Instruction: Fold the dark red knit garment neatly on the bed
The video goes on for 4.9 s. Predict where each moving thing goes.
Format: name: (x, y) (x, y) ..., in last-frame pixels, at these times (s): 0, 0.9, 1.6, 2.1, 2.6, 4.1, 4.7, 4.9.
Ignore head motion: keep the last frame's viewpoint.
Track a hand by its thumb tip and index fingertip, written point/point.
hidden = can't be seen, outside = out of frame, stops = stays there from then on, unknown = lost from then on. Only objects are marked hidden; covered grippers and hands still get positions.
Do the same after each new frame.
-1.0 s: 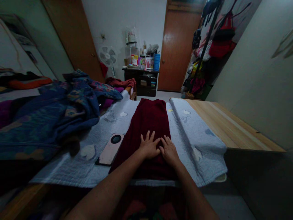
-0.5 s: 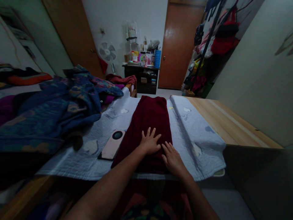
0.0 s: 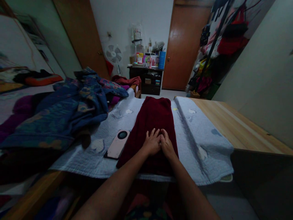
left hand: (162, 143)/(163, 134) (148, 143)/(149, 136) (145, 139)/(149, 136) (143, 138)/(148, 137) (144, 139)/(149, 137) (146, 141)/(149, 135) (145, 145)/(144, 135) (144, 143)/(143, 134)
right hand: (161, 135)/(162, 129) (152, 148)/(152, 139) (156, 154)/(149, 150) (159, 159)/(150, 148) (161, 152)/(152, 147) (152, 142)/(149, 133) stops

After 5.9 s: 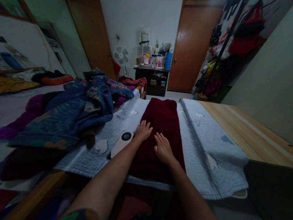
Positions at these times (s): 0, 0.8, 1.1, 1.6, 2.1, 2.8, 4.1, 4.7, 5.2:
left hand: (152, 128)/(149, 123) (150, 145)/(148, 135) (148, 150)/(147, 140) (145, 149)/(147, 142) (150, 146)/(153, 147) (150, 147)/(153, 146) (154, 149)/(153, 146) stops
right hand: (157, 147)/(155, 135) (157, 146)/(155, 136) (156, 146)/(155, 136) (153, 145)/(154, 136) (156, 146)/(155, 136) (157, 151)/(155, 142) (162, 155)/(158, 146) (169, 160)/(166, 151) (164, 147)/(162, 141)

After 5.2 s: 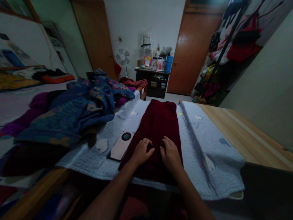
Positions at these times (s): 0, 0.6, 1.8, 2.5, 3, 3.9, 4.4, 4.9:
left hand: (153, 149)/(152, 146) (156, 147)/(159, 139) (158, 152)/(158, 140) (158, 152)/(157, 140) (159, 152)/(159, 141) (161, 119)/(160, 115) (162, 121)/(161, 114) (163, 122)/(162, 115)
right hand: (163, 148)/(161, 142) (161, 151)/(159, 141) (171, 152)/(166, 148) (157, 133)/(158, 126) (159, 129)/(159, 124) (162, 130)/(159, 124) (165, 129)/(166, 123) (164, 124)/(169, 120)

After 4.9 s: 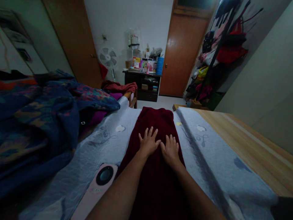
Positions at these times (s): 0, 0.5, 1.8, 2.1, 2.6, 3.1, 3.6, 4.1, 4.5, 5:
right hand: (162, 143)/(167, 136) (162, 126)/(167, 127) (159, 128)/(157, 123) (158, 129)/(157, 124) (157, 129)/(157, 124) (155, 129)/(153, 125) (152, 131)/(150, 125) (149, 133)/(150, 125) (146, 136)/(150, 125) (147, 136)/(150, 124)

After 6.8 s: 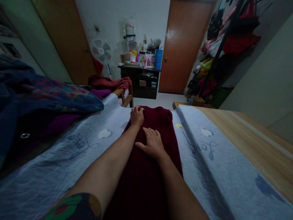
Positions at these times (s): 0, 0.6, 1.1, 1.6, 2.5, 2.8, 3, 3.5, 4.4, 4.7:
left hand: (142, 113)/(144, 110) (145, 114)/(145, 113) (148, 115)/(146, 111) (150, 118)/(146, 111) (148, 117)/(149, 117) (147, 117)/(148, 117) (148, 117)/(149, 116) (150, 120)/(150, 115) (148, 117)/(147, 110) (147, 118)/(146, 117)
right hand: (136, 144)/(141, 129) (136, 143)/(142, 129) (140, 138)/(142, 129) stops

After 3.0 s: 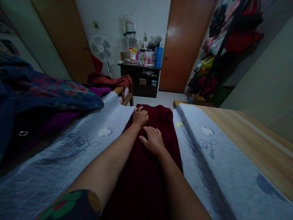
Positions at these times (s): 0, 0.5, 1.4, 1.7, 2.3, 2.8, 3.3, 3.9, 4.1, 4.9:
left hand: (148, 115)/(149, 115) (151, 119)/(150, 113) (148, 115)/(147, 109) (147, 116)/(146, 116) (154, 123)/(152, 118) (148, 136)/(152, 126) (147, 138)/(152, 128) (147, 138)/(152, 128) (147, 138)/(152, 129) (153, 136)/(152, 129)

